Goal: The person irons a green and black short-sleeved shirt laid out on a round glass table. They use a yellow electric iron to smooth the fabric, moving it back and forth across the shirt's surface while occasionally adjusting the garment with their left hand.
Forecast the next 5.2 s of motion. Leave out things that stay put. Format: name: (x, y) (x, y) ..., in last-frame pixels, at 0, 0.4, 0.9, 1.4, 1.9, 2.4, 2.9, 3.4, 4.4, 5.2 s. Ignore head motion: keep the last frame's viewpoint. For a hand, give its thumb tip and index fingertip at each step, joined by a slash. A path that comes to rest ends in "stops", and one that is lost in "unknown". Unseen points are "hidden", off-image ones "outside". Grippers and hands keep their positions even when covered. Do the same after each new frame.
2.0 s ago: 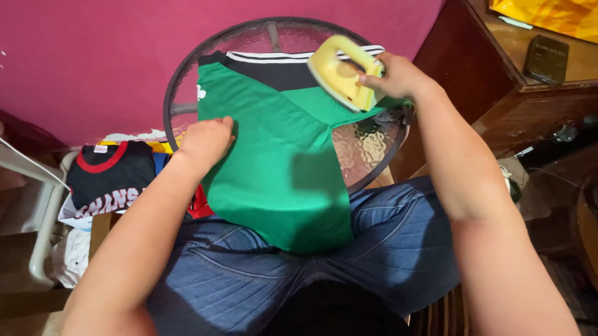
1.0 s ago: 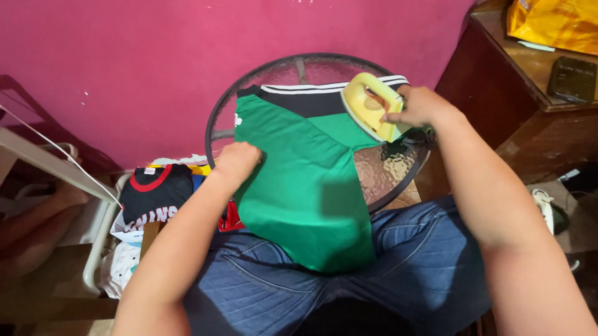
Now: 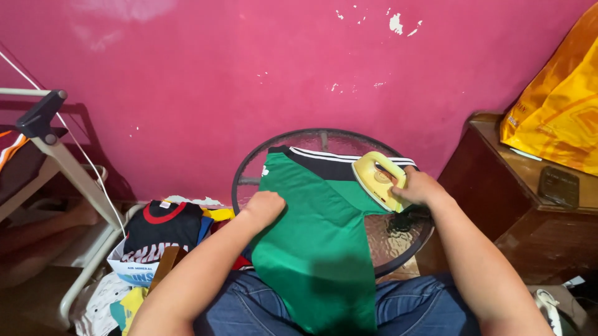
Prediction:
yellow electric iron: (381, 181) (380, 182) (380, 181) (374, 181) (361, 182) (352, 180) (343, 186) (336, 204) (344, 192) (359, 181)
green and black shirt with white stripes: (320, 221) (317, 223) (319, 222) (317, 222) (318, 216) (318, 215) (317, 218) (319, 232) (300, 220) (298, 223)
left hand: (275, 203)/(275, 209) (275, 204)/(275, 210) (274, 205)/(274, 211) (275, 209)/(273, 212) (310, 229)/(301, 205) (312, 229)/(302, 203) (297, 219)/(288, 203) (278, 211)/(268, 201) (288, 196)/(271, 196) (310, 196)/(297, 185)
right hand: (389, 189)/(403, 175) (388, 190)/(403, 175) (387, 190)/(403, 175) (383, 182)/(396, 176) (371, 184)/(382, 175) (364, 179)/(373, 174) (360, 184)/(362, 173) (355, 202)/(353, 187) (361, 203)/(363, 174) (361, 190)/(377, 180)

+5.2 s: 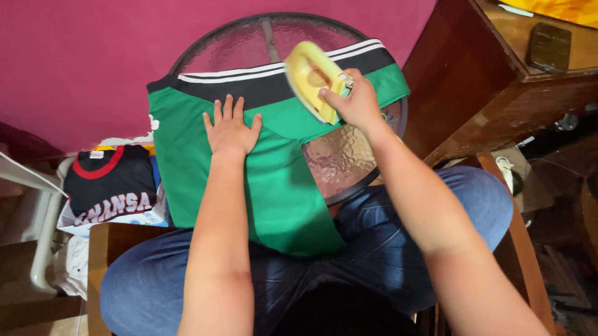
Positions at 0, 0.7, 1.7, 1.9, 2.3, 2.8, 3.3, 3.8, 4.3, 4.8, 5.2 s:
yellow electric iron: (316, 82) (325, 82) (310, 91) (345, 75) (327, 81) (355, 75) (351, 76) (369, 70) (345, 74) (373, 70) (342, 74)
green and black shirt with white stripes: (252, 149) (224, 160) (223, 168) (219, 170) (218, 172) (206, 172) stops
left hand: (259, 115)/(241, 101) (225, 132)/(205, 117) (254, 145)/(226, 122) (244, 151)/(214, 125) (247, 145)/(213, 123) (232, 153)/(195, 119) (267, 137)/(237, 111) (267, 142)/(238, 112) stops
right hand: (320, 95)/(339, 76) (324, 98)/(347, 75) (319, 105)/(336, 76) (342, 89)/(366, 69) (334, 92)/(354, 68) (357, 86)/(379, 72) (351, 87)/(373, 77) (369, 82)/(392, 72) (348, 87)/(371, 69) (365, 83)/(392, 69) (344, 85)/(365, 70)

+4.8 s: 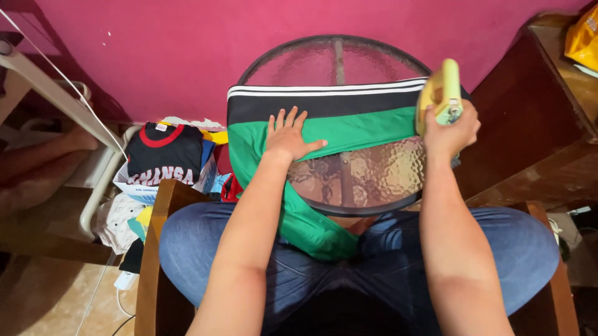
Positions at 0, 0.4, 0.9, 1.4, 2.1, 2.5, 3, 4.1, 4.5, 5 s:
yellow electric iron: (440, 98) (406, 96) (430, 98) (432, 98) (402, 101) (404, 101) (406, 102) (371, 106) stops
right hand: (429, 108)/(460, 99) (409, 106)/(432, 96) (426, 107)/(455, 104) (427, 108)/(456, 106) (409, 111)/(431, 101) (401, 112)/(424, 100) (389, 114)/(413, 102) (364, 119)/(388, 101) stops

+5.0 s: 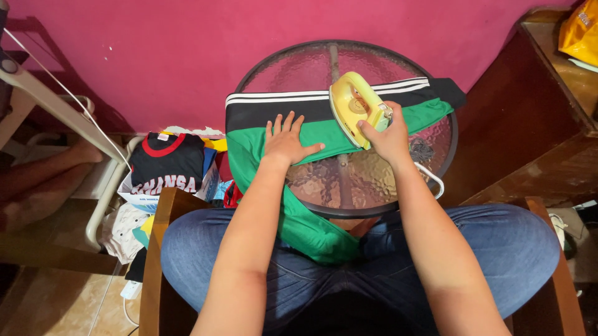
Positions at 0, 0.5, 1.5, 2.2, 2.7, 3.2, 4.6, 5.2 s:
yellow electric iron: (358, 109) (359, 109) (355, 118) (354, 113) (354, 113) (354, 113) (323, 112) (274, 99)
green and black shirt with white stripes: (260, 160) (260, 159) (260, 157) (260, 157) (274, 155) (293, 163) stops
left hand: (325, 145)/(301, 119) (325, 145)/(302, 118) (326, 145)/(303, 118) (326, 144)/(303, 117) (342, 142)/(318, 115) (322, 149)/(318, 119) (325, 181)/(333, 165) (334, 185)/(335, 167)
right hand: (357, 123)/(382, 104) (358, 123)/(383, 104) (363, 130)/(374, 107) (400, 96)/(384, 95) (414, 123)/(396, 102) (460, 76)/(443, 88) (349, 111)/(352, 97) (299, 93)/(301, 82)

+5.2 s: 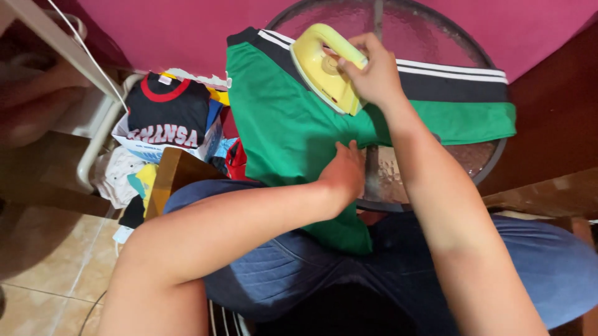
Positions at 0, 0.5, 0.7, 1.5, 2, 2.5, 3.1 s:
yellow electric iron: (328, 69) (312, 67) (382, 78) (475, 125) (489, 136) (510, 147) outside
green and black shirt with white stripes: (313, 140) (314, 139) (313, 137) (326, 132) (328, 130) (328, 130) (323, 129)
left hand: (360, 174)/(364, 153) (360, 172)/(363, 152) (358, 171)/(365, 154) (353, 168)/(361, 155) (352, 167)/(360, 155) (352, 168)/(360, 156) (341, 171)/(356, 153)
right hand: (343, 60)/(349, 46) (328, 58)/(334, 45) (394, 69)/(402, 55) (449, 114)/(455, 90) (465, 132)/(464, 104) (456, 130)/(459, 117) outside

